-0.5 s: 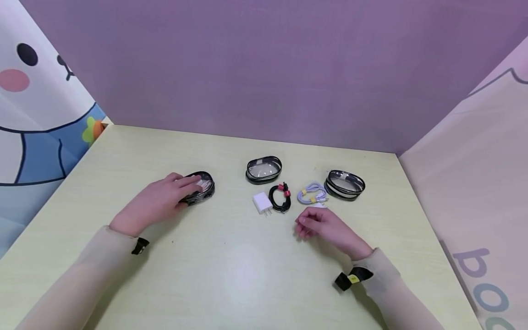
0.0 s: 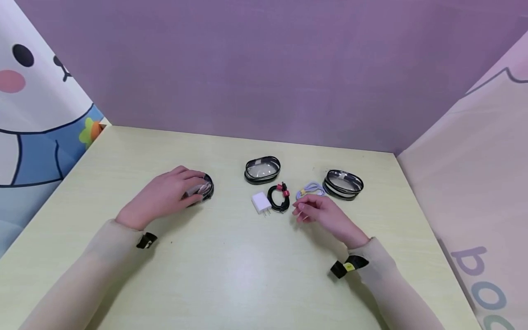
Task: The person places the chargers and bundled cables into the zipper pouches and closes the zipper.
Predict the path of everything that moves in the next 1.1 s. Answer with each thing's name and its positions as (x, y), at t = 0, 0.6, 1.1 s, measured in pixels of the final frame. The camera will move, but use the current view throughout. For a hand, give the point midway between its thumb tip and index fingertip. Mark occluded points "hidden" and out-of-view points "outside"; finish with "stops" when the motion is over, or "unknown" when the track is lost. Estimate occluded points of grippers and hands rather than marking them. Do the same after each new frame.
left hand: (202, 191) (230, 174) (249, 167)
right hand: (295, 207) (290, 184) (284, 175)

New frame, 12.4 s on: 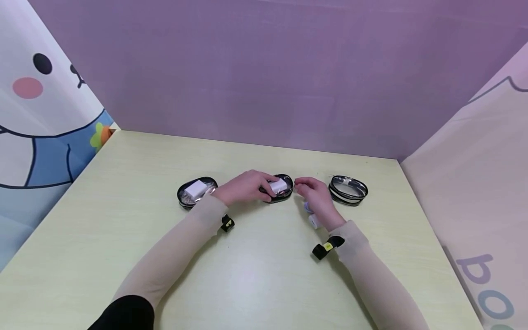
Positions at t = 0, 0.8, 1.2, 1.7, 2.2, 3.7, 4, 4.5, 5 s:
black oval zipper pouch with clear lid: (276, 188) (267, 215) (265, 227) stops
white charger plug: (278, 186) (267, 214) (265, 226) stops
left hand: (271, 199) (255, 229) (250, 242) (249, 245) (249, 244) (257, 242) stops
right hand: (294, 183) (289, 202) (277, 217) (277, 222) (278, 221) (281, 221) (283, 224) (287, 232) (287, 239)

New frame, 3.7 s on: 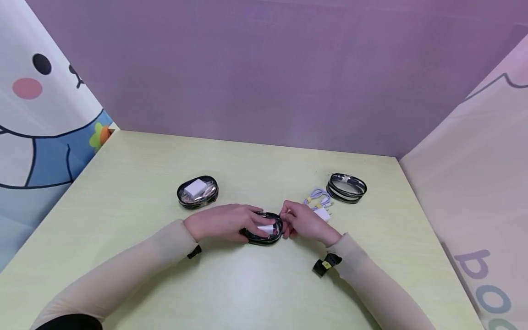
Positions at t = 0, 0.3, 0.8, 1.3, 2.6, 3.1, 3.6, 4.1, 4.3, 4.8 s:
left hand: (257, 240) (256, 239) (258, 239) (258, 238) (261, 222) (261, 222) (262, 224) stops
right hand: (280, 219) (283, 222) (287, 230) (287, 237) (285, 217) (286, 221) (287, 226) (287, 231) (286, 234) (282, 240)

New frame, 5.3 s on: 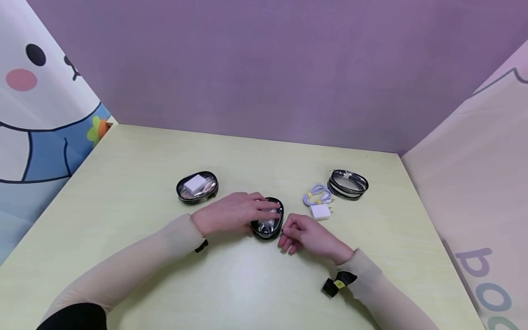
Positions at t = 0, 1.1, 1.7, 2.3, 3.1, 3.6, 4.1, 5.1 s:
right hand: (283, 233) (289, 225) (291, 233) (294, 234) (294, 221) (292, 216) (295, 221) (286, 232)

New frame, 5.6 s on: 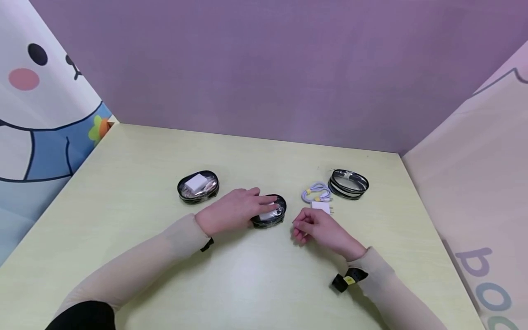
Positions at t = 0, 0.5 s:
black oval zipper pouch with clear lid: (268, 211) (264, 198)
left hand: (264, 215) (259, 201)
right hand: (293, 227) (315, 207)

